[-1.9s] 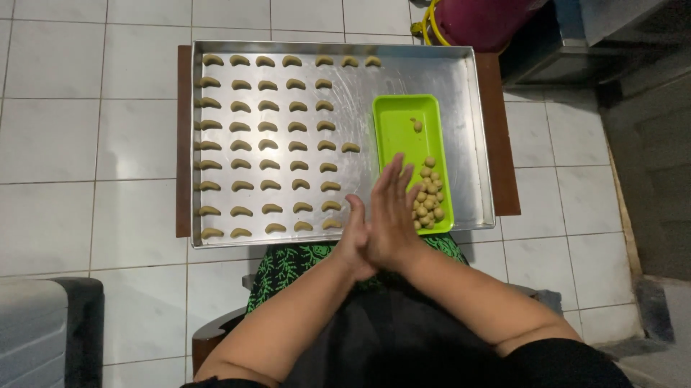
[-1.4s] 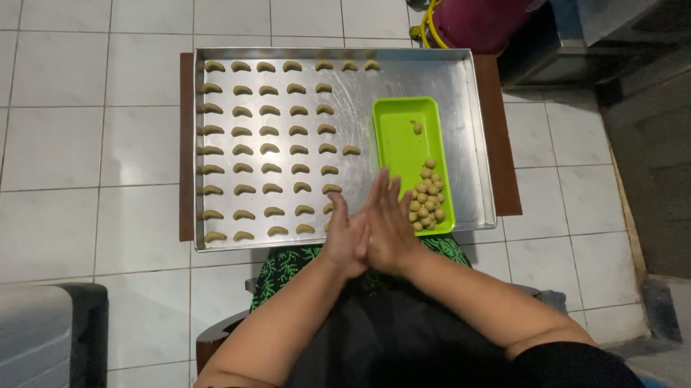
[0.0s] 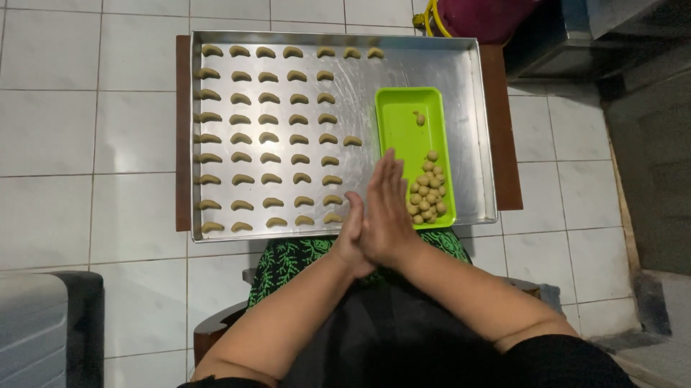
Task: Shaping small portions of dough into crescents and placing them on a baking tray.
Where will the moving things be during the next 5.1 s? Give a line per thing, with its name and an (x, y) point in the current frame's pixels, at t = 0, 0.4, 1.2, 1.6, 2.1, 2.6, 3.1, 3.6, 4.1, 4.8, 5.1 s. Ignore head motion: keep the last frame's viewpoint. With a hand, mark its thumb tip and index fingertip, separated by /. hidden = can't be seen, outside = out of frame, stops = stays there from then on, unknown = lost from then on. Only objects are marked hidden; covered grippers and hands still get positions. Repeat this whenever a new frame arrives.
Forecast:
small dough crescent: hidden hidden hidden hidden hidden hidden hidden (365, 219) (363, 146) (361, 74) (352, 76)
left hand: (340, 175)/(399, 173) (332, 190)/(386, 187) (320, 195)/(377, 180) (323, 193)/(390, 186) (327, 187)/(378, 175) (330, 200)/(379, 178) (327, 185)/(394, 163) (317, 191)/(374, 183) (371, 170)/(364, 149) (363, 105)/(345, 96) (371, 98)/(342, 87)
right hand: (341, 257)/(369, 184) (334, 281)/(352, 197) (348, 268)/(365, 191) (368, 210)/(388, 161) (329, 286)/(353, 193) (360, 214)/(393, 157) (336, 260)/(364, 182) (361, 238)/(365, 206) (373, 185)/(369, 180) (365, 77)/(365, 69) (356, 80)/(355, 74)

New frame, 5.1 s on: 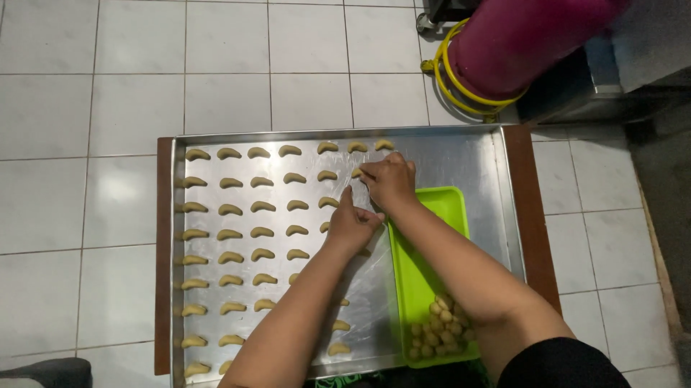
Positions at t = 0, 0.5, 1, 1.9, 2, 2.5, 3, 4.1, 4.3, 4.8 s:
small dough crescent: hidden hidden hidden (439, 337) (399, 387) hidden hidden hidden hidden hidden
left hand: (381, 216)/(347, 191) (383, 230)/(348, 205) (374, 241)/(345, 218) (375, 318)/(392, 305) (370, 326)/(412, 326) outside/(428, 350) outside/(405, 348) outside (344, 379)/(398, 336) (333, 365)/(399, 326)
right hand: (363, 176)/(362, 169) (366, 177)/(366, 166) (386, 192)/(387, 174) (427, 348)/(437, 332) outside/(390, 376) outside/(404, 337) outside/(394, 341) outside/(404, 348) outside/(420, 327) outside/(380, 384)

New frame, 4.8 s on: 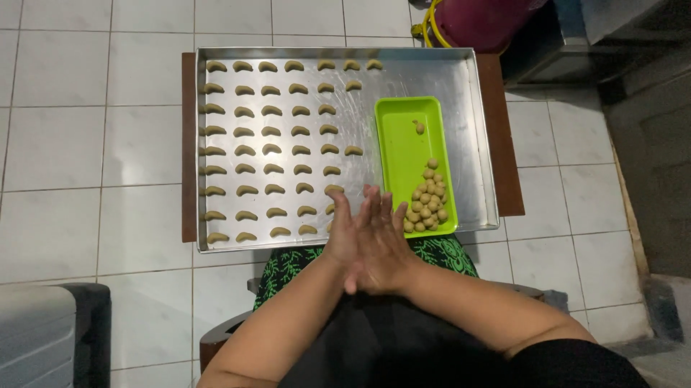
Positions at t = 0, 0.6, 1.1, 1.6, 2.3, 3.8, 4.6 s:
left hand: (331, 182)/(384, 181) (335, 183)/(404, 185) (337, 188)/(392, 184) (337, 192)/(389, 164) (327, 197)/(378, 183) (331, 186)/(388, 163) (330, 235)/(375, 170)
right hand: (343, 291)/(368, 201) (339, 300)/(362, 205) (361, 217)/(399, 155) (341, 296)/(365, 204) (343, 291)/(363, 200) (355, 218)/(389, 163) (361, 226)/(388, 156)

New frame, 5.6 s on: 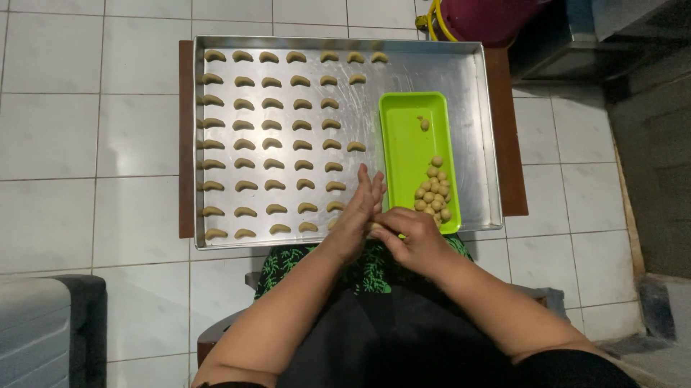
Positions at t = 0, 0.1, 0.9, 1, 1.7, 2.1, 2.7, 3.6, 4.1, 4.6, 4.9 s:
small dough crescent: (375, 226) (373, 208) (363, 103) (359, 101) stops
left hand: (369, 187)/(364, 165) (373, 193)/(366, 171) (359, 166)/(359, 166) (362, 161)/(362, 164) (362, 158)/(360, 161) (361, 161)/(362, 161) (361, 165)/(362, 165) (364, 160)/(362, 163) (378, 171)/(373, 174) (361, 170)/(398, 177) (349, 173)/(392, 170)
right hand: (373, 229)/(368, 221) (376, 223)/(372, 218) (366, 105)/(369, 100) (362, 101)/(364, 98) (373, 81)/(372, 74) (359, 85)/(359, 71) (361, 107)/(366, 94) (375, 111)/(378, 96) (401, 212)/(409, 207) (384, 205)/(381, 188) (362, 269)/(356, 190)

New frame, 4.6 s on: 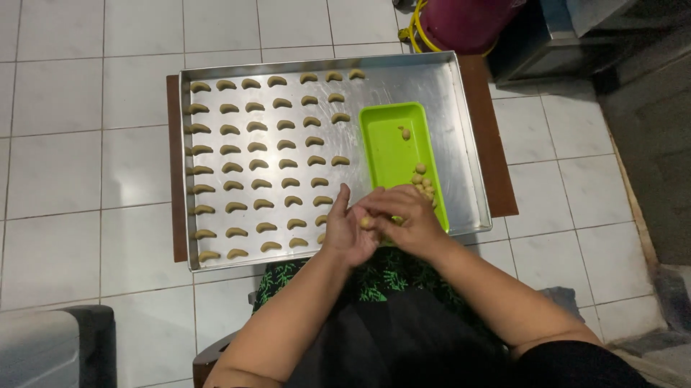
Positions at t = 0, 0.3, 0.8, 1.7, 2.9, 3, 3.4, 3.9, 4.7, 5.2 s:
round dough ball: (367, 222) hidden hidden hidden hidden hidden (369, 254) (364, 233) (365, 210) (363, 213)
small lump of dough: (406, 134) (406, 134) (406, 134) (406, 134) (406, 134) (406, 134) (406, 134) (406, 134) (381, 145) (384, 148)
left hand: (344, 188)/(382, 191) (327, 193)/(371, 187) (338, 210)/(402, 205) (324, 214)/(380, 201) (333, 321)/(342, 214) (315, 212)/(385, 192) (312, 217)/(383, 184) (315, 201)/(372, 194) (321, 177)/(377, 173) (321, 179)/(372, 178)
right hand: (366, 221)/(362, 205) (345, 287)/(336, 209) (359, 241)/(395, 172) (355, 240)/(388, 179) (346, 273)/(374, 191) (346, 289)/(364, 208) (349, 242)/(372, 188) (404, 171)/(406, 161) (381, 145)/(384, 141) (390, 153)/(391, 154)

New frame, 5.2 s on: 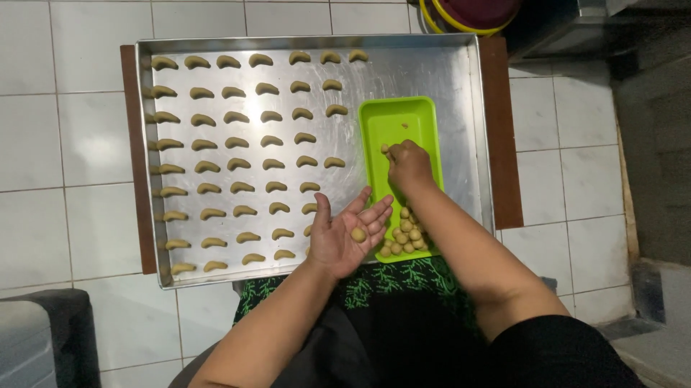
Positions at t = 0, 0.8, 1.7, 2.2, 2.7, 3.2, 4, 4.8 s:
left hand: (311, 195)/(370, 190) (314, 205)/(369, 194) (330, 243)/(397, 229) (301, 272)/(364, 239) (315, 291)/(368, 240) (284, 270)/(371, 233) (307, 262)/(377, 235) (303, 268)/(356, 233)
right hand: (391, 155)/(391, 155) (355, 252)/(354, 245) (345, 265)/(387, 203) (325, 368)/(342, 268) (323, 332)/(357, 246) (324, 326)/(356, 239) (335, 303)/(376, 216) (322, 370)/(340, 264)

